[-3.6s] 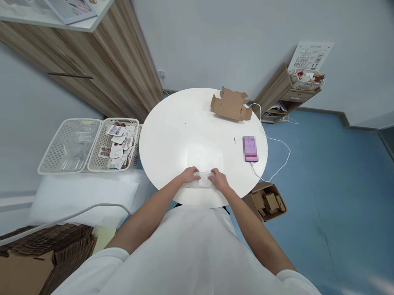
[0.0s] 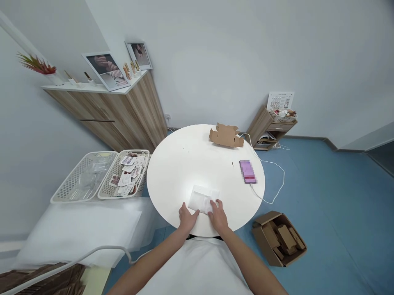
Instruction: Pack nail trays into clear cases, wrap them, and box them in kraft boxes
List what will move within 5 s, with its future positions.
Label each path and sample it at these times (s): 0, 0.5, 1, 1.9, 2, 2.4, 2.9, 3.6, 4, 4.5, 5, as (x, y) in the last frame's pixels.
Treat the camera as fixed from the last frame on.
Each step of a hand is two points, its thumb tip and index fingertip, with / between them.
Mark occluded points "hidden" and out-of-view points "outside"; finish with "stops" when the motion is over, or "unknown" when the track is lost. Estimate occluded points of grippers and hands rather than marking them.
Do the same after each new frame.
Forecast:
white foam-wrapped case: (203, 201) (205, 200) (206, 199) (206, 202) (207, 203) (206, 217) (206, 204) stops
left hand: (196, 210)/(184, 203) (199, 207)/(200, 204) (204, 223)/(209, 213) (203, 217)/(207, 206) (204, 219)/(207, 206) (201, 230)/(207, 219) (203, 207)/(202, 205) (203, 205)/(202, 198) (202, 209)/(199, 201) stops
right hand: (212, 213)/(211, 201) (211, 213)/(209, 202) (209, 208)/(207, 203) (208, 220)/(205, 207) (210, 218)/(205, 207) (209, 231)/(205, 221) (211, 203)/(210, 205) (212, 207)/(215, 201) (212, 209)/(214, 201) stops

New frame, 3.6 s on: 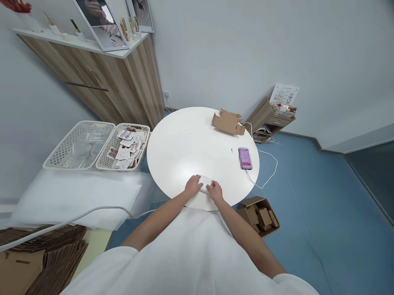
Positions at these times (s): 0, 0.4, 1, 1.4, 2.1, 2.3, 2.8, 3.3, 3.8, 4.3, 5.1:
white foam-wrapped case: (206, 184) (204, 184) (204, 185) (204, 185) (195, 179) (189, 178) (165, 162) (158, 153) stops
left hand: (201, 184)/(200, 178) (200, 188)/(197, 181) (198, 187)/(197, 179) (198, 186)/(197, 180) (193, 186)/(189, 179) (188, 184)/(181, 179) (163, 170)/(158, 166) (157, 164)/(152, 157) (156, 176)/(154, 170) (156, 203)/(155, 199) (65, 286)/(66, 276)
right hand: (209, 187)/(212, 182) (209, 188)/(211, 182) (210, 191)/(213, 183) (210, 191)/(211, 182) (202, 184)/(202, 176) (195, 183)/(196, 174) (170, 167)/(172, 159) (161, 160)/(165, 152) (168, 174)/(172, 167) (174, 189)/(173, 186) (109, 237)/(109, 233)

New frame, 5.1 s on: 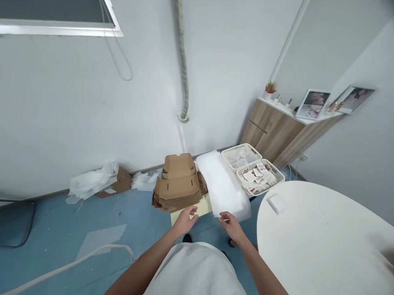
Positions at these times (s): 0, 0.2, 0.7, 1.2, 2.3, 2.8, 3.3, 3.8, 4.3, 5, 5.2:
kraft cardboard mailer box: (179, 175) (179, 175) (179, 175) (178, 176) (180, 175) (178, 172) (186, 179) (227, 196) (314, 289) outside outside
left hand: (197, 214)/(198, 209) (182, 205)/(184, 199) (178, 201)/(179, 195) (177, 197)/(178, 193) (171, 193)/(177, 193) (170, 194)/(176, 193) (176, 203)/(176, 193) (198, 200)/(200, 193) (275, 263)/(275, 254) (308, 285)/(306, 272) outside/(317, 275)
right hand: (221, 218)/(219, 215) (206, 202)/(206, 196) (200, 185)/(200, 181) (197, 176)/(196, 175) (190, 208)/(187, 197) (188, 193)/(192, 181) (206, 188)/(208, 180) (254, 225)/(259, 214) outside outside outside

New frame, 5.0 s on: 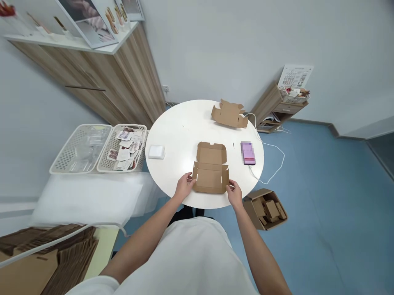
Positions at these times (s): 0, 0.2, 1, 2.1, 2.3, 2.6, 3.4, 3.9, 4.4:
kraft cardboard mailer box: (211, 170) (208, 167) (210, 166) (209, 164) (209, 165) (207, 166) (197, 169) stops
left hand: (193, 180)/(191, 173) (198, 186)/(192, 170) (202, 188)/(204, 182) (208, 185)/(207, 161) (207, 185)/(207, 163) (204, 188)/(201, 165) (181, 184)/(181, 179) stops
right hand: (227, 185)/(227, 180) (227, 185)/(231, 179) (225, 159)/(226, 153) (225, 161)/(224, 161) (217, 176)/(218, 160) (213, 183)/(214, 167) (201, 190)/(203, 170) (201, 192)/(202, 171) (202, 195)/(203, 170)

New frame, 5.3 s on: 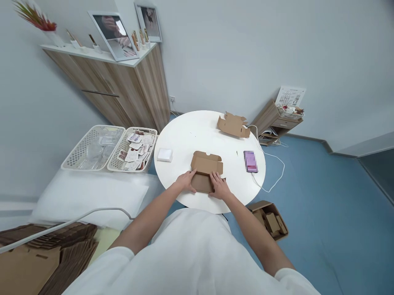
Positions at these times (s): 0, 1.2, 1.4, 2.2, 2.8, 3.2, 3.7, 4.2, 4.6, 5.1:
white foam-wrapped case: (165, 155) (165, 155) (165, 155) (165, 155) (165, 155) (165, 155) (165, 155) (166, 155) (176, 169) (192, 171)
kraft cardboard mailer box: (205, 173) (220, 172) (222, 173) (225, 171) (220, 166) stops
left hand: (196, 194)/(197, 170) (215, 193)/(210, 170) (218, 193)/(212, 171) (214, 190)/(207, 182) (208, 185)/(204, 180) (207, 187)/(203, 183) (168, 170)/(161, 163) (163, 162)/(160, 155) (170, 174)/(170, 171) (186, 177)/(185, 175)
right hand: (210, 196)/(210, 174) (232, 181)/(235, 180) (232, 183)/(234, 183) (236, 183)/(236, 183) (230, 185)/(231, 182) (232, 184)/(233, 181) (205, 184)/(207, 178) (172, 160)/(176, 157) (180, 172)/(182, 174) (198, 178)/(199, 179)

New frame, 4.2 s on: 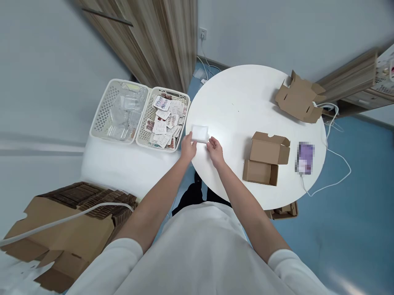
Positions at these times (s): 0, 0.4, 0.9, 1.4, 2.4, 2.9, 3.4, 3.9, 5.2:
white foam-wrapped case: (199, 134) (210, 154) (234, 166) (266, 173) (271, 177) (271, 177) (271, 177) (271, 177) hidden
kraft cardboard mailer box: (265, 161) (265, 161) (265, 161) (265, 161) (266, 162) (263, 164) (261, 172) (262, 169) (258, 180)
left hand: (195, 141)/(192, 131) (203, 158)/(203, 153) (225, 169)/(223, 165) (254, 175)/(255, 172) (259, 159)/(254, 151) (249, 167)/(250, 156) (245, 171)/(247, 160) (247, 166)/(249, 158) (246, 184)/(242, 173)
right hand: (208, 143)/(211, 137) (215, 158)/(217, 159) (240, 175)/(240, 175) (268, 180)/(268, 176) (282, 164)/(279, 157) (279, 172)/(276, 163) (278, 179)/(278, 164) (280, 174)/(277, 163) (267, 197)/(272, 183)

